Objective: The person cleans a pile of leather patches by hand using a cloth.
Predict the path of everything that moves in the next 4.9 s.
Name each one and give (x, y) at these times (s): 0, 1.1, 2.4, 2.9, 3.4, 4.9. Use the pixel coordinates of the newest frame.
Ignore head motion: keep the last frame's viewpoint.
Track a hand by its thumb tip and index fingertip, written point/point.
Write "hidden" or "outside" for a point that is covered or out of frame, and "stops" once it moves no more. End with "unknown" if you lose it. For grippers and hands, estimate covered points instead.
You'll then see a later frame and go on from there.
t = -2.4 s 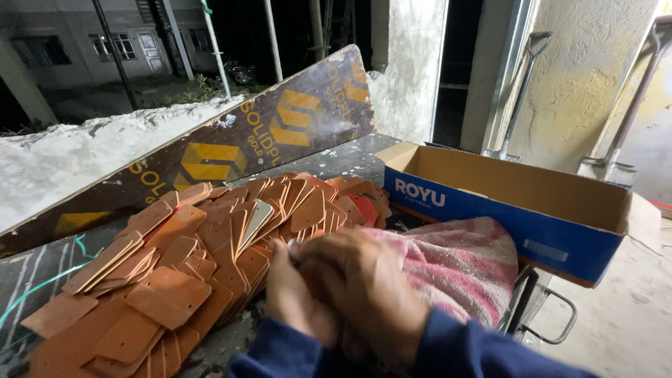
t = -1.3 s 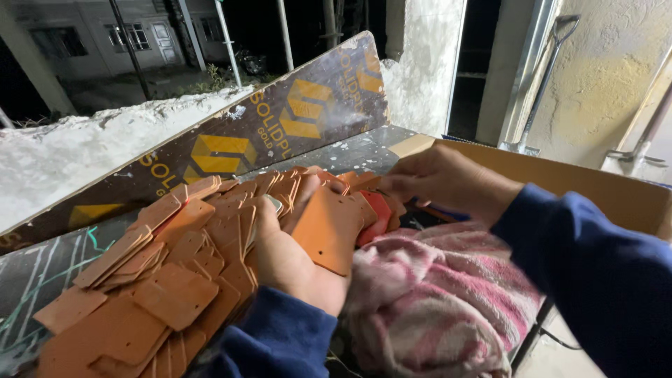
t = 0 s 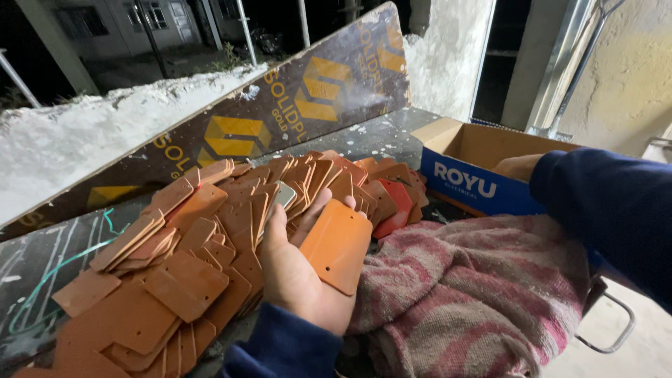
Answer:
pink and white striped cloth: (467, 294) (497, 287) (524, 279) (523, 280) (519, 280) (514, 280)
orange rounded patch with two holes: (336, 246) hidden (367, 289) (361, 282) (366, 284) (343, 264)
left hand: (271, 206)/(327, 192) (291, 236)/(348, 235) (313, 227)/(374, 222) (311, 218)/(373, 217) (308, 215)/(379, 216) (298, 229)/(347, 235)
right hand: (518, 163)/(525, 163) (336, 293)/(332, 271) (377, 247)/(373, 226) (369, 244)/(362, 227) (380, 245)/(374, 225) (359, 339)/(346, 292)

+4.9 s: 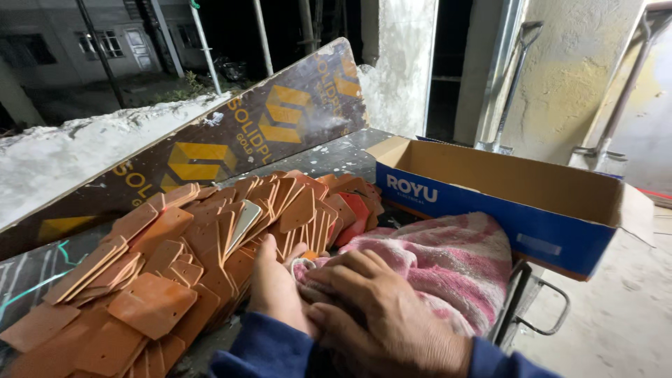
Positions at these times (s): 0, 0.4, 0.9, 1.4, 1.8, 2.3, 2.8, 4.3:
pink and white striped cloth: (441, 262) (452, 252) (397, 282) (425, 261) (429, 265) (435, 270) (429, 265) (428, 286)
orange rounded patch with two holes: (307, 268) (300, 261) (307, 258) (302, 268) (306, 247) (310, 243) (306, 232) (318, 245)
left hand: (264, 238)/(309, 242) (258, 209)/(307, 229) (287, 247)/(299, 237) (270, 248)/(305, 243) (279, 237)/(306, 233) (289, 245)/(310, 236) (287, 235)/(307, 228) (329, 254)/(332, 225)
right hand: (314, 317)/(303, 281) (335, 280)/(326, 245) (365, 217)/(357, 222) (311, 278)/(302, 265) (308, 274)/(305, 265) (314, 267)/(308, 255) (308, 268)/(297, 255) (330, 238)/(328, 227)

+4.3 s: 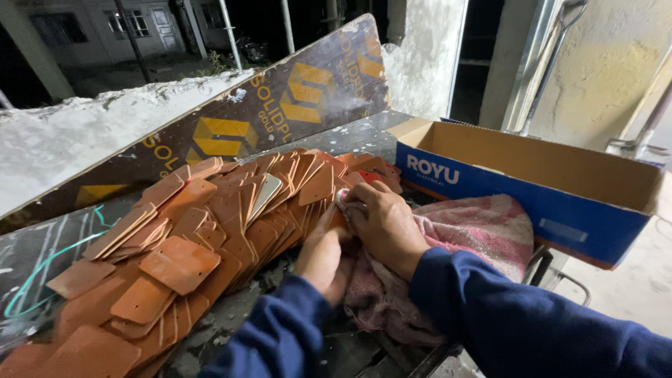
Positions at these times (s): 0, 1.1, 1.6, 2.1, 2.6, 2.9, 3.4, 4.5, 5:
pink and white striped cloth: (446, 257) (444, 245) (423, 268) (430, 267) (450, 253) (447, 248) stops
orange rounded patch with two holes: (337, 217) (332, 194) (299, 212) (383, 145) (465, 135) (455, 148) (442, 153) hidden hidden
left hand: (347, 226)/(352, 198) (335, 227)/(344, 201) (283, 220)/(293, 207) (360, 193)/(370, 191) (459, 252)/(446, 236) (455, 249)/(443, 233) (446, 248)/(435, 231) (449, 246)/(437, 231) (449, 243)/(439, 228)
right hand: (350, 209)/(348, 198) (333, 228)/(325, 214) (357, 237)/(354, 226) (419, 139)/(403, 138) (484, 120)/(480, 131) (464, 142)/(462, 150) (448, 151)/(446, 161) (437, 167)/(437, 170) (432, 140)/(435, 138)

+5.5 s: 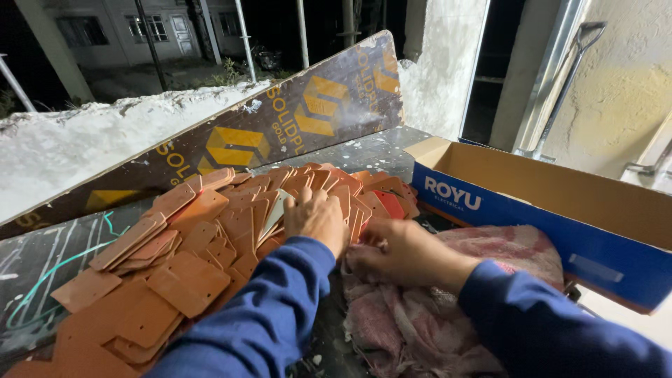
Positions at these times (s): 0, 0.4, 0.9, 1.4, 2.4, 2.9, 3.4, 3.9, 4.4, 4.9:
pink and white striped cloth: (441, 305) (438, 299) (474, 291) (472, 293) (476, 300) (485, 296) (480, 296) (483, 296) (486, 292) (433, 322)
orange rounded patch with two holes: (338, 200) (325, 179) hidden hidden hidden hidden (355, 268) (351, 236) (355, 237) (367, 245)
left hand: (335, 214)/(334, 212) (322, 186)/(315, 182) (314, 258)/(347, 246) (336, 288)/(366, 276) (332, 270)/(358, 262) (329, 265)/(356, 255) (334, 256)/(358, 252) (323, 250)/(344, 249) (327, 268)/(349, 261) (308, 240)/(330, 247)
right hand: (357, 257)/(364, 238) (363, 249)/(365, 240) (348, 283)/(338, 268) (357, 295)/(357, 288) (352, 270)/(343, 256) (347, 258)/(353, 250) (363, 242)/(363, 226) (356, 284)/(349, 276) (350, 278)/(352, 259) (399, 235)/(394, 218)

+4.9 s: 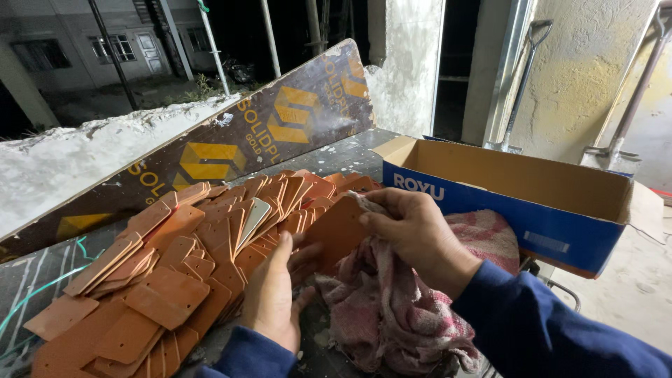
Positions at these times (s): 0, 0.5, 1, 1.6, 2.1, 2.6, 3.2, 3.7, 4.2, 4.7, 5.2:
pink and white striped cloth: (404, 299) (408, 299) (410, 299) (412, 284) (437, 260) (451, 267) (447, 264) (437, 264) (427, 265) (427, 266) (437, 260)
orange rounded patch with two holes: (336, 233) (336, 236) (319, 270) (288, 278) (312, 275) (321, 265) (304, 262) (308, 245) (306, 233) (307, 233) (313, 269)
left hand: (281, 233)/(303, 240) (281, 242)/(288, 256) (274, 234)/(333, 232) (243, 227)/(297, 221) (265, 241)/(312, 235) (270, 223)/(328, 213) (261, 233)/(316, 223) (262, 234)/(326, 230) (238, 222)/(312, 229) (237, 223)/(291, 223) (268, 234)/(324, 220)
right hand: (363, 221)/(359, 207) (378, 216)/(368, 218) (343, 249)/(344, 242) (309, 263)/(296, 246) (321, 236)/(318, 225) (332, 233)/(330, 222) (329, 264)/(326, 255) (300, 288)/(291, 275) (314, 298)/(279, 258) (316, 307)/(273, 254) (332, 266)/(310, 225)

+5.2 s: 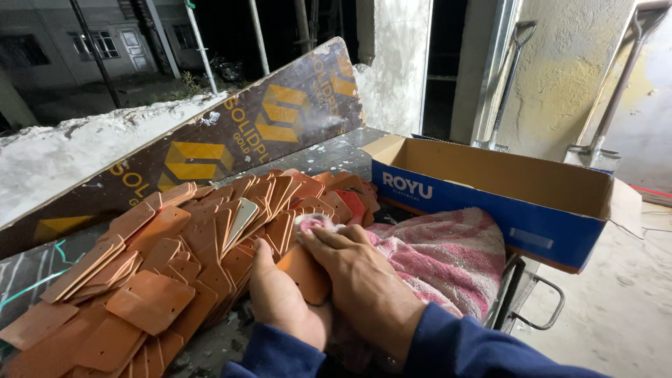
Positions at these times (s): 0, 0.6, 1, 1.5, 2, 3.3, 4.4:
pink and white striped cloth: (430, 262) (420, 278) (404, 298) (414, 307) (398, 300) (413, 296) (426, 277)
orange rounded patch with two holes: (306, 273) (273, 245) (324, 215) (371, 235) (389, 227) (371, 225) (424, 153)
left hand: (260, 237)/(317, 223) (219, 218)/(269, 207) (272, 203)/(316, 195) (361, 256)/(354, 241) (319, 222)/(334, 247) (364, 234)/(351, 242) (372, 237)/(372, 229)
right hand: (325, 270)/(302, 229) (346, 270)/(324, 253) (352, 203)/(338, 204) (368, 210)/(361, 214) (389, 195)/(382, 204) (379, 210)/(380, 222) (441, 138)/(440, 144)

